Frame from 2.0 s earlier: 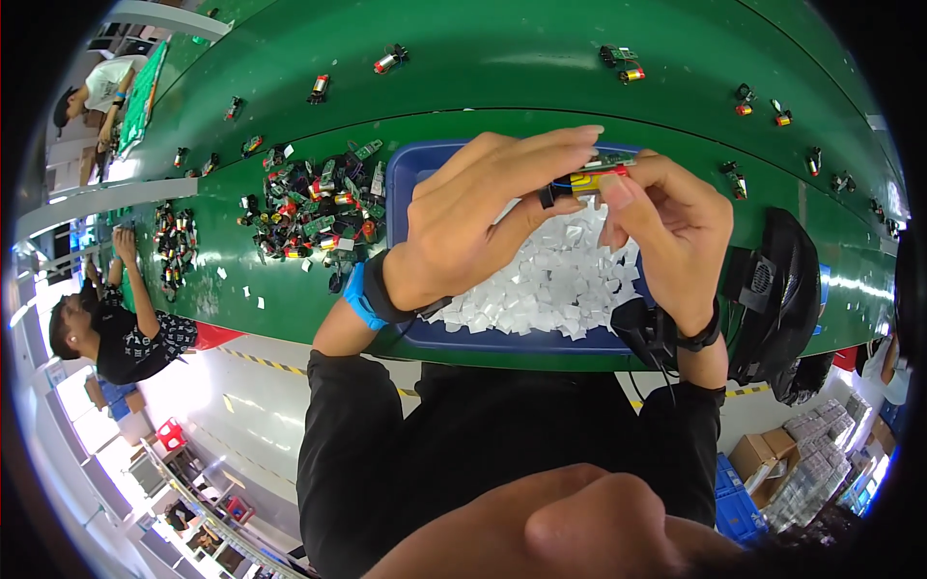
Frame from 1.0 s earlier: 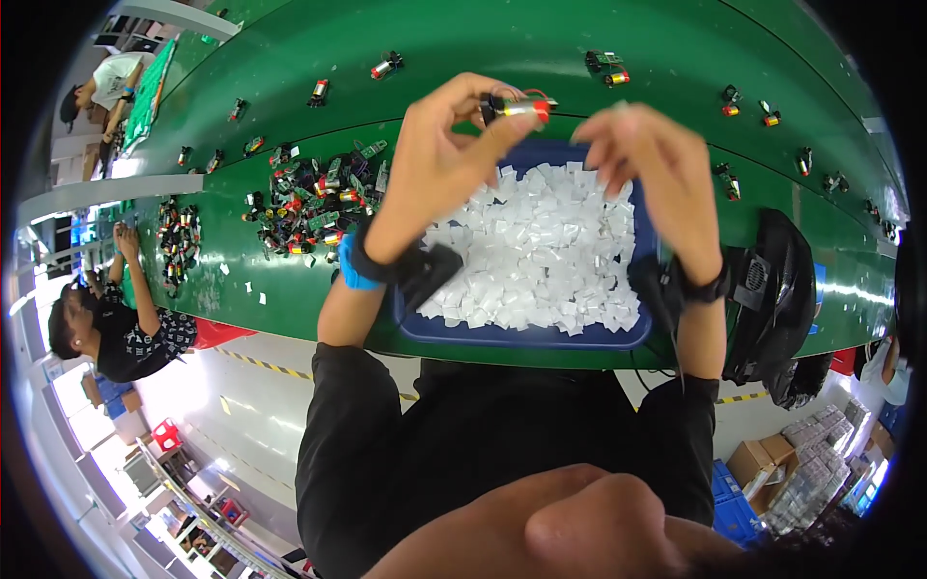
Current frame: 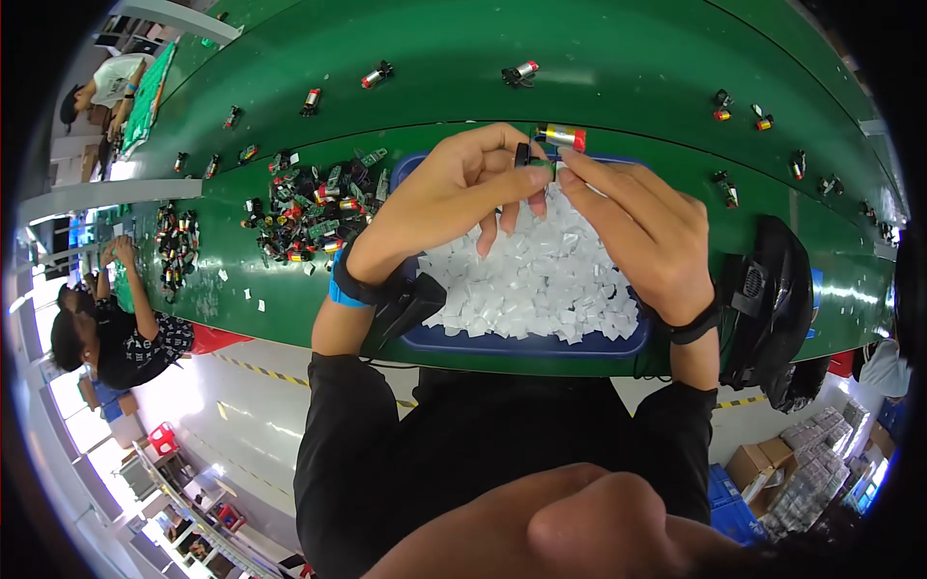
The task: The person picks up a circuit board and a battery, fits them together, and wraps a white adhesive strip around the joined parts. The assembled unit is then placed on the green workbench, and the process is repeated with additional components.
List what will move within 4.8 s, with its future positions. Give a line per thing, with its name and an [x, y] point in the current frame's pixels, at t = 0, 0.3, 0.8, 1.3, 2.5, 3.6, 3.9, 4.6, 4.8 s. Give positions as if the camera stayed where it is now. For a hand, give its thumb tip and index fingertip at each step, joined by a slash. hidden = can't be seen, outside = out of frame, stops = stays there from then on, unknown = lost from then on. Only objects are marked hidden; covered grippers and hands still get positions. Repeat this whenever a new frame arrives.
battery and circuit board unit: [550, 148] [562, 149] [566, 148] [581, 193] [555, 186] [582, 186] [573, 169] [393, 115] [393, 115]
left hand: [542, 177]/[549, 176] [558, 183]/[556, 151] [536, 162]/[540, 150] [552, 187]/[553, 168] [560, 209]/[575, 170] [560, 202]/[577, 157] [572, 191]/[576, 148] [373, 165]/[354, 151] [377, 156]/[357, 147]
right hand: [591, 190]/[588, 180] [592, 187]/[599, 176] [626, 142]/[626, 117] [587, 204]/[594, 164] [593, 207]/[596, 200] [595, 198]/[577, 175] [589, 181]/[569, 166] [590, 187]/[585, 154] [586, 191]/[582, 158]

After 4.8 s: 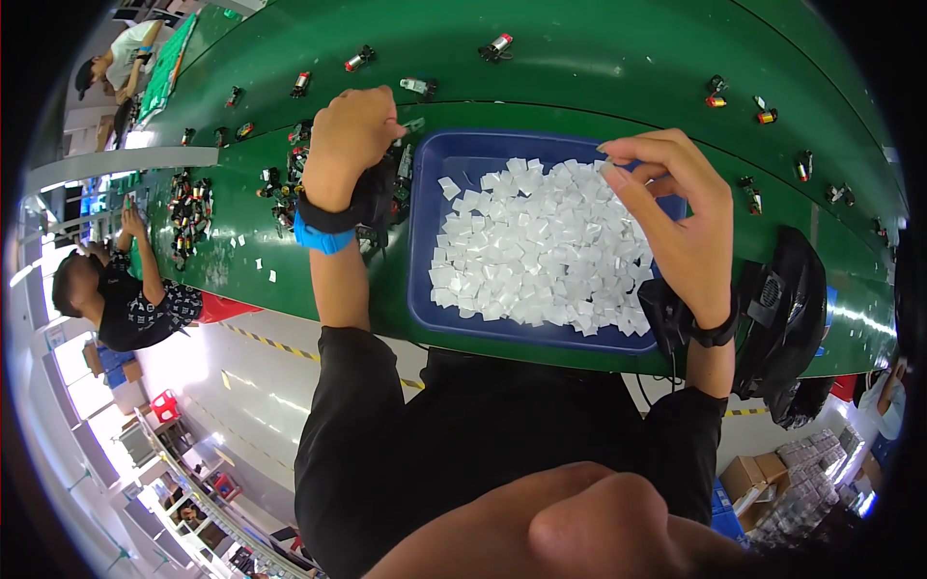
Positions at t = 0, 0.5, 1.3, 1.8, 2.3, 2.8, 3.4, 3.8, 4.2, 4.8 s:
battery and circuit board unit: hidden [581, 160] [580, 198] [579, 252] [554, 230] [567, 251] [568, 249] [562, 240] [563, 229] [562, 240]
left hand: [400, 131]/[380, 121] [566, 162]/[567, 140] [566, 211]/[569, 186] [555, 245]/[563, 220] [539, 221]/[549, 218] [561, 227]/[580, 226] [560, 262]/[578, 238] [556, 267]/[578, 229] [557, 256]/[561, 205] [561, 266]/[563, 210]
right hand: [613, 180]/[611, 146] [610, 180]/[620, 146] [595, 241]/[600, 212] [595, 270]/[601, 242] [582, 241]/[577, 227] [581, 259]/[580, 246] [584, 260]/[583, 251] [593, 261]/[586, 249] [602, 252]/[629, 220] [585, 263]/[611, 229]

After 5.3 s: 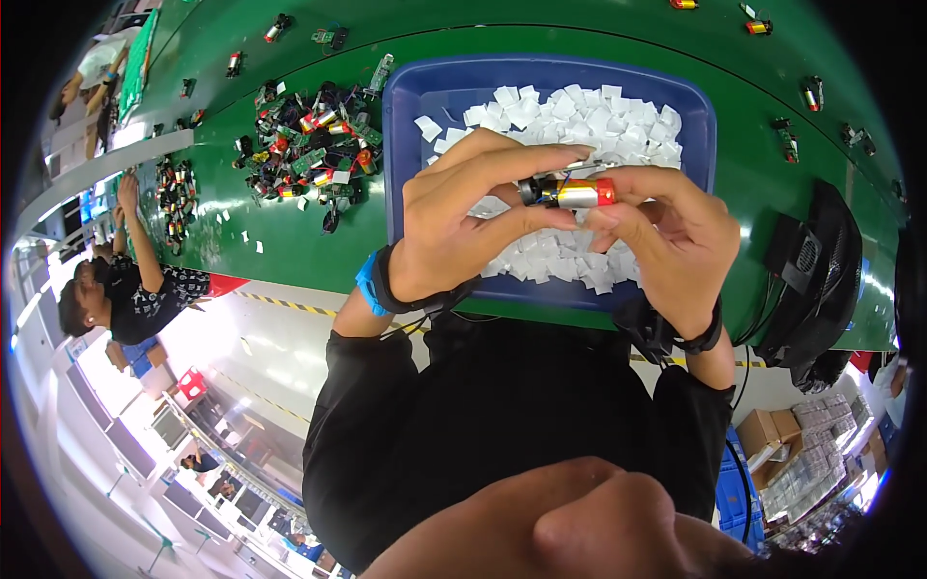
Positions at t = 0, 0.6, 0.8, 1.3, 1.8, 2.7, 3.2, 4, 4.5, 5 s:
battery and circuit board unit: [568, 191] [552, 199] [549, 196] [548, 204] [565, 233] [447, 77] [382, 13] stops
battery and circuit board unit: hidden hidden hidden hidden hidden hidden [425, 43] [574, 171] [576, 185] [581, 194]
left hand: [552, 209]/[560, 151] [555, 218]/[569, 179] [565, 209]/[573, 173] [570, 219]/[571, 184] [580, 241]/[573, 218] [379, 7]/outside [416, 77]/[398, 64] [553, 201]/[550, 132] [563, 200]/[554, 155] [552, 202]/[561, 173]
right hand: [595, 207]/[597, 178] [581, 223]/[592, 180] [580, 212]/[594, 168] [592, 200]/[597, 175] [580, 206]/[586, 188] [609, 193]/[629, 167] [597, 192]/[605, 174] [593, 201]/[601, 207] [611, 179]/[609, 146] [592, 211]/[594, 170]

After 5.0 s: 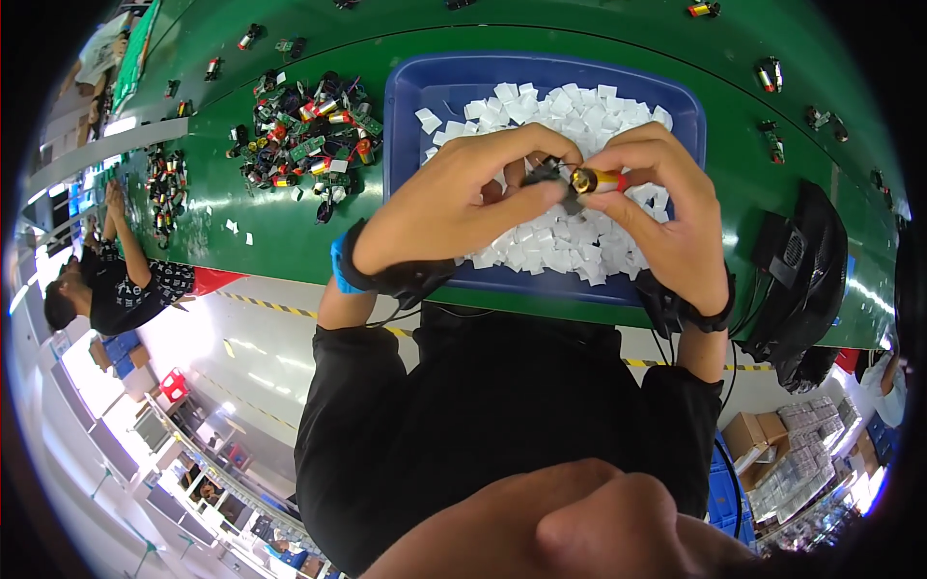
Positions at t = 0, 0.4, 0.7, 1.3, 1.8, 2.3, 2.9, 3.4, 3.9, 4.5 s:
battery and circuit board unit: [579, 182] [572, 187] [560, 190] [544, 168] [548, 161] [547, 169] [577, 177] [582, 189] [569, 191] outside
left hand: [550, 190]/[560, 163] [548, 218]/[564, 153] [545, 218]/[561, 151] [550, 173]/[578, 140] [551, 181]/[581, 132] [559, 188]/[567, 147] [567, 191]/[566, 136] [569, 198]/[582, 154] [566, 179]/[568, 135] outside
right hand: [590, 199]/[592, 159] [586, 206]/[592, 190] [582, 210]/[586, 195] [587, 194]/[580, 185] [593, 178]/[594, 177] [584, 181]/[600, 176] [585, 198]/[603, 165] [582, 209]/[583, 179] [584, 204]/[569, 171] [569, 201]/[559, 174]

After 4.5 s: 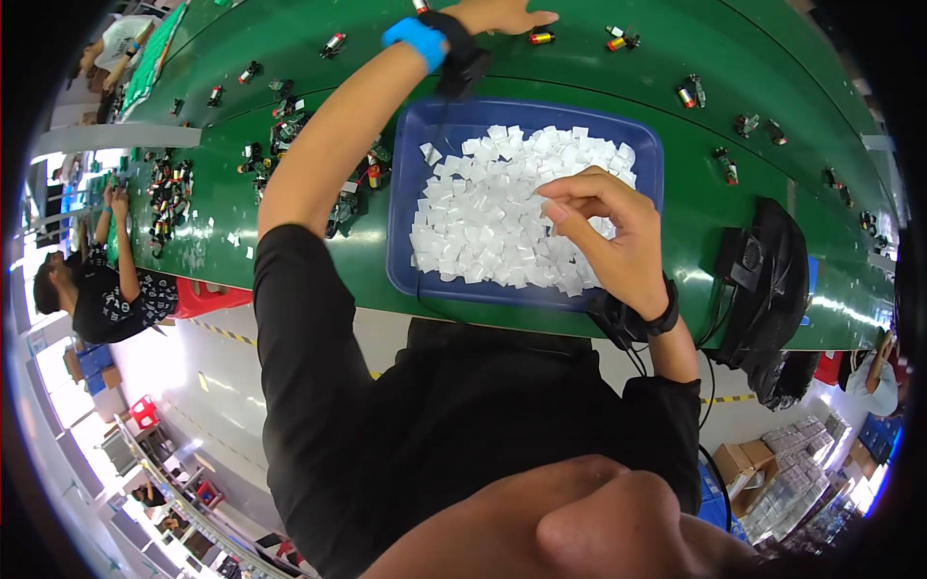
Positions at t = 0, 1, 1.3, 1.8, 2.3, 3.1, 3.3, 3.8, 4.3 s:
battery and circuit board unit: [542, 35] [573, 152] [554, 169] [551, 158] [576, 186] [561, 198] [577, 213] [564, 189] [558, 186]
left hand: [550, 18]/[533, 0] [553, 178]/[550, 141] [553, 195]/[550, 162] [543, 180]/[542, 150] [553, 210]/[566, 171] [551, 205]/[569, 168] [552, 218]/[570, 179] [558, 212]/[562, 161] [546, 200]/[559, 153]
right hand: [551, 211]/[544, 189] [582, 173]/[592, 155] [578, 180]/[586, 168] [591, 181]/[590, 146] [577, 183]/[589, 157] [580, 198]/[582, 186] [580, 196]/[587, 190] [579, 214]/[591, 181] [579, 216]/[581, 195]

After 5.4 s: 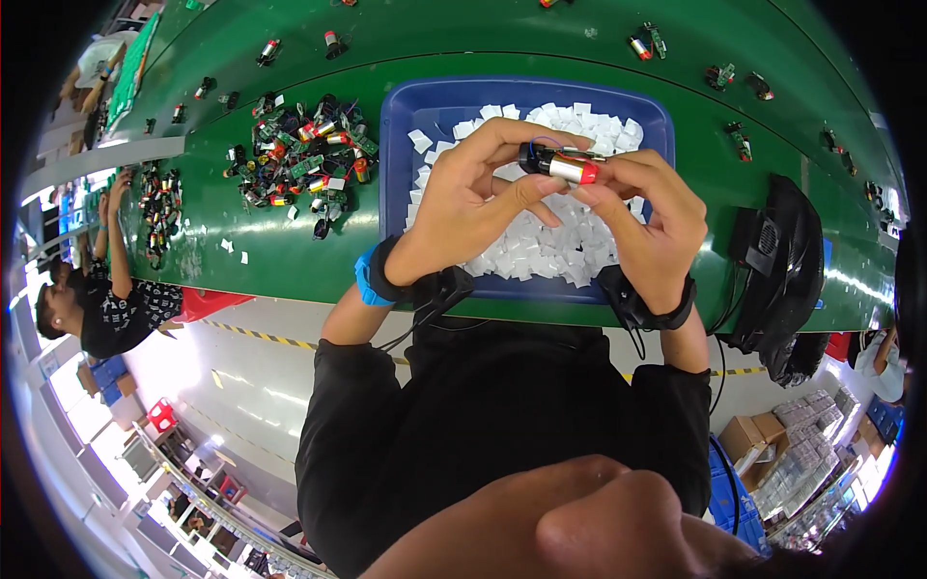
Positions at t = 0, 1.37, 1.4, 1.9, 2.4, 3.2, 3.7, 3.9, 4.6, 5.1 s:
battery and circuit board unit: [561, 164] [372, 18] stops
battery and circuit board unit: [594, 1] [594, 1] [594, 1] outside [570, 20] [566, 153] [555, 143] [560, 154] [563, 181] [570, 186]
left hand: [550, 177]/[562, 136] outside outside outside [572, 18]/[554, 9] [560, 173]/[553, 151] [545, 177]/[559, 143] [544, 171]/[554, 143] [548, 164]/[541, 147] [557, 173]/[559, 153]
right hand: [577, 194]/[597, 168] [564, 190]/[550, 167] [563, 192]/[549, 169] [579, 162]/[575, 148] [584, 159]/[579, 149] [597, 166]/[594, 151] [594, 179]/[599, 167] [603, 164]/[606, 139] [579, 178]/[576, 140] [576, 195]/[587, 168]

